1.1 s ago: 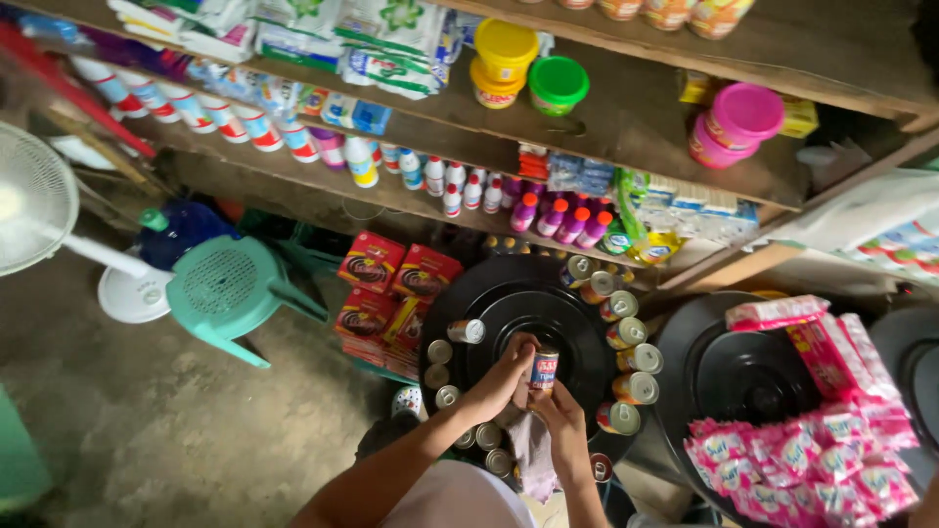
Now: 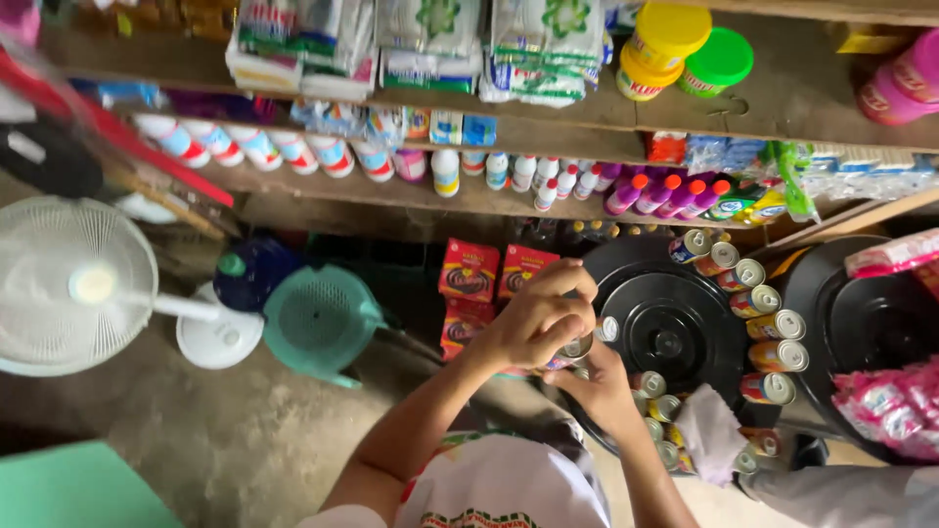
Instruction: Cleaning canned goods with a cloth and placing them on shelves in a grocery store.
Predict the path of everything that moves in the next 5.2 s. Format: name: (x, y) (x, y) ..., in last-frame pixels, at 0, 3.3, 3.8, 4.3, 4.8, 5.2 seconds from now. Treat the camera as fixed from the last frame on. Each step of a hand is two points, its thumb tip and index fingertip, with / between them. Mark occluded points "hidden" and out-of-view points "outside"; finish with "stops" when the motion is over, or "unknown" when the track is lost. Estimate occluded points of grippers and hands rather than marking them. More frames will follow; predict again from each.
blue-label 555 tuna can: (572, 349) outside outside hidden hidden hidden
right hand: (547, 377)/(553, 346) outside outside (679, 277)/(697, 256) (670, 476)/(647, 476) (584, 464)/(588, 466)

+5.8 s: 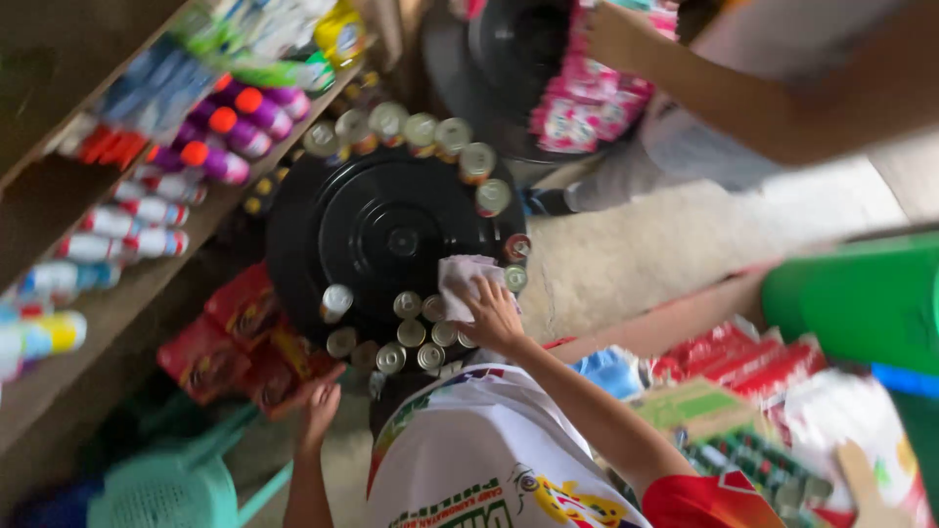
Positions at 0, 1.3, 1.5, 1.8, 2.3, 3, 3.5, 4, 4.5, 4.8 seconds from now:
pale lilac cloth: (467, 285) (514, 267) (506, 254) (409, 246) (410, 224) (393, 158) (396, 146) (441, 199) (480, 223) (504, 213)
yellow-and-white 555 tuna can: (336, 302) (340, 270) (370, 249) (386, 249) (381, 211) (385, 198) (384, 199) (381, 230) (417, 208) (436, 208)
left hand: (340, 382)/(339, 383) (361, 279)/(334, 253) (388, 260)/(361, 221) (412, 266)/(391, 213) (403, 232)/(378, 178) (361, 179)/(390, 154) (360, 178)/(387, 163) (347, 200)/(389, 206) (421, 210)/(424, 202) (464, 233)/(463, 203)
right hand: (457, 328)/(455, 292) (553, 244)/(530, 233) (532, 244)/(523, 207) (430, 284)/(409, 237) (441, 254)/(401, 214) (403, 214)/(401, 152) (414, 180)/(409, 150) (451, 217)/(439, 186) (436, 221)/(446, 171) (456, 248)/(483, 194)

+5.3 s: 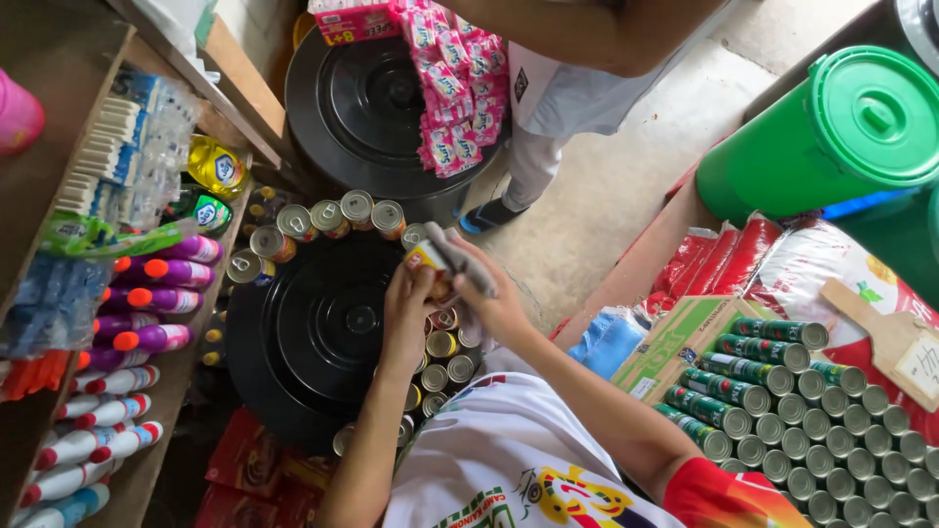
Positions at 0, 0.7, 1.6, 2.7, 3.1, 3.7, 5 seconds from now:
pale lilac cloth: (461, 260) (417, 276) (412, 311) (419, 255) (423, 265) (435, 266) (444, 283)
yellow-and-white 555 tuna can: (427, 261) (397, 280) (357, 277) (427, 336) (453, 340) (449, 334) (388, 385)
left hand: (428, 270)/(431, 252) (419, 299)/(390, 258) (361, 290)/(359, 260) (447, 344)/(417, 310) (472, 350)/(447, 314) (471, 344)/(450, 312) (397, 388)/(377, 332)
right hand: (454, 281)/(450, 242) (416, 221)/(381, 246) (419, 282)/(407, 267) (431, 251)/(401, 246) (433, 243)/(404, 249) (446, 278)/(428, 257) (445, 253)/(424, 257)

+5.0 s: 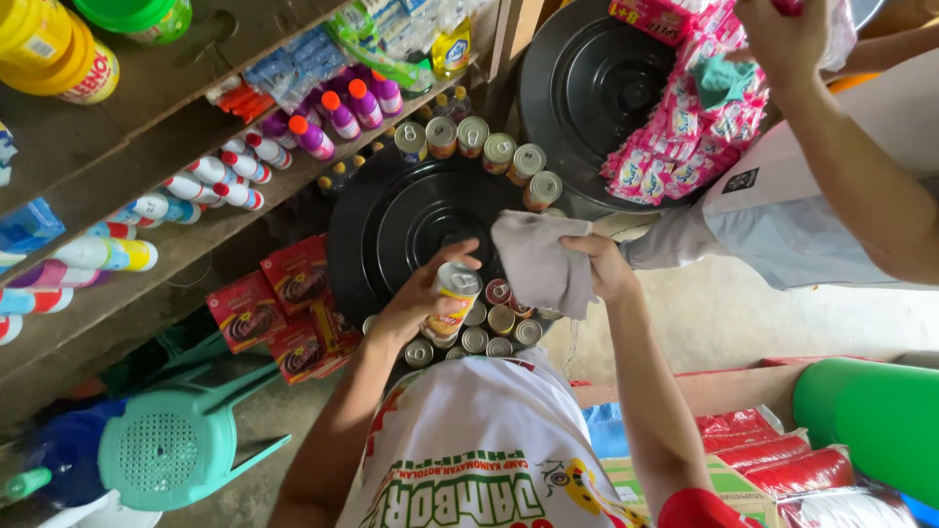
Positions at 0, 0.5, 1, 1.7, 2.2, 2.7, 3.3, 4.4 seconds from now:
pale lilac cloth: (543, 261) (524, 242) (538, 252) (502, 293) (509, 268) (492, 291) (500, 285) (551, 214)
yellow-and-white 555 tuna can: (453, 299) (490, 304) (473, 290) (465, 260) (521, 300) (514, 302) (518, 298) (520, 173)
left hand: (461, 307)/(476, 253) (501, 301)/(506, 277) (467, 269)/(476, 256) (447, 243)/(453, 237) (519, 324)/(506, 272) (313, 440)/(319, 435) (316, 463)/(368, 434) (517, 197)/(515, 154)
right hand: (567, 239)/(544, 229) (613, 250)/(540, 228) (542, 279)/(545, 259) (494, 315)/(496, 268) (542, 275)/(509, 270) (540, 289)/(513, 279) (545, 283)/(516, 275) (546, 214)/(566, 152)

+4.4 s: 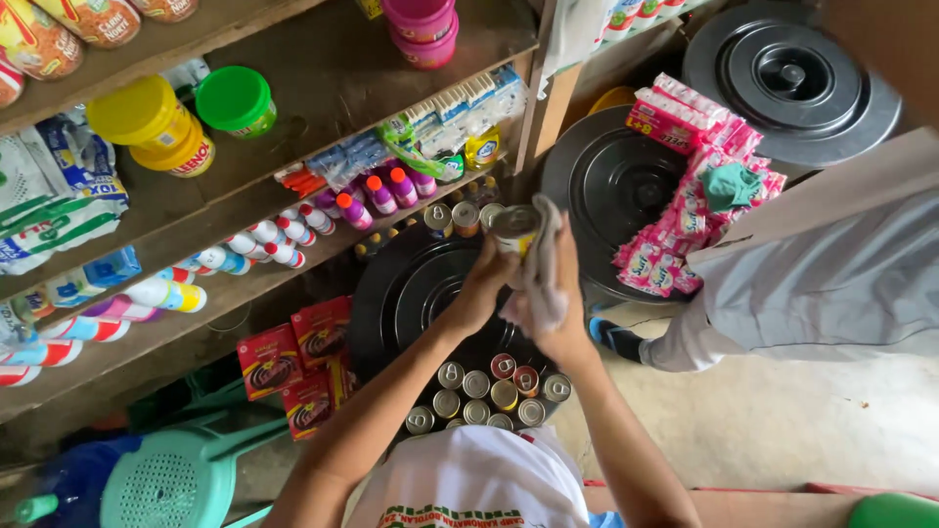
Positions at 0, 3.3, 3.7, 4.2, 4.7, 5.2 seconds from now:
pale lilac cloth: (540, 271) (540, 296) (522, 330) (549, 362) (564, 380) (543, 360)
orange-label 555 tuna can: (450, 375) (450, 375) (450, 375) (450, 375) (434, 348) (427, 314)
left hand: (510, 255)/(512, 218) (372, 128)/(358, 32) (496, 374)/(497, 338) (382, 384)/(378, 356) (452, 360)/(443, 330) (428, 294)/(452, 295)
right hand: (536, 272)/(554, 219) (582, 286)/(548, 266) (556, 318)/(532, 305) (592, 365)/(564, 337) (606, 388)/(581, 361) (542, 375)/(551, 352)

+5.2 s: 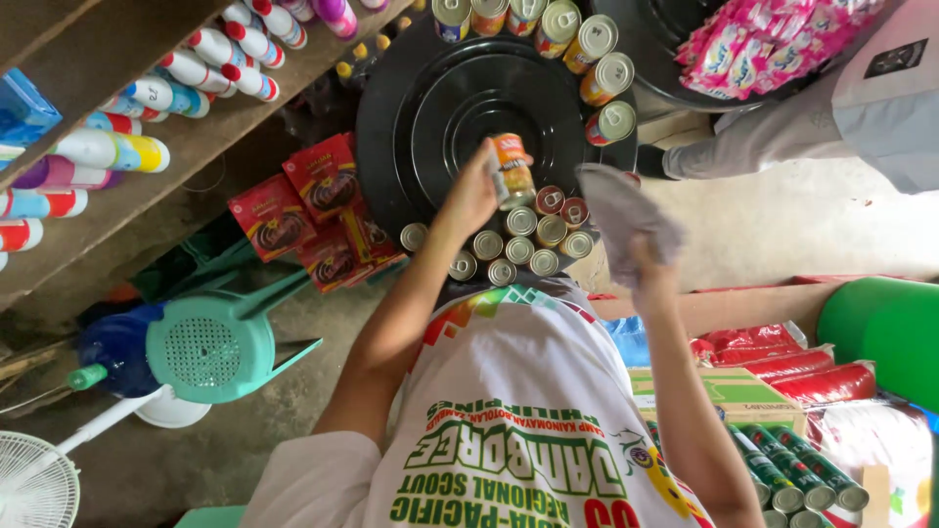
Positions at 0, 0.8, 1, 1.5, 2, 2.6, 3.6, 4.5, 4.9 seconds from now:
pale lilac cloth: (628, 220) (548, 198) (607, 149) (556, 190) (563, 173) (557, 146) (606, 153) (599, 148) (625, 135)
orange-label 555 tuna can: (511, 170) (573, 123) (561, 174) (580, 109) hidden hidden (591, 113) (582, 121) (588, 104)
left hand: (489, 146)/(514, 148) (543, 135)/(572, 126) (549, 129)/(586, 127) (540, 106)/(592, 118) (536, 120)/(578, 123) (526, 102)/(573, 109) (563, 143)/(581, 83) (555, 135)/(583, 93) (561, 126)/(583, 73)
right hand: (630, 237)/(635, 210) (544, 235)/(539, 188) (566, 210)/(579, 151) (553, 246)/(554, 180) (534, 232)/(552, 172) (527, 197)/(558, 140) (613, 168)/(606, 120) (598, 159)/(597, 118) (610, 123)/(616, 111)

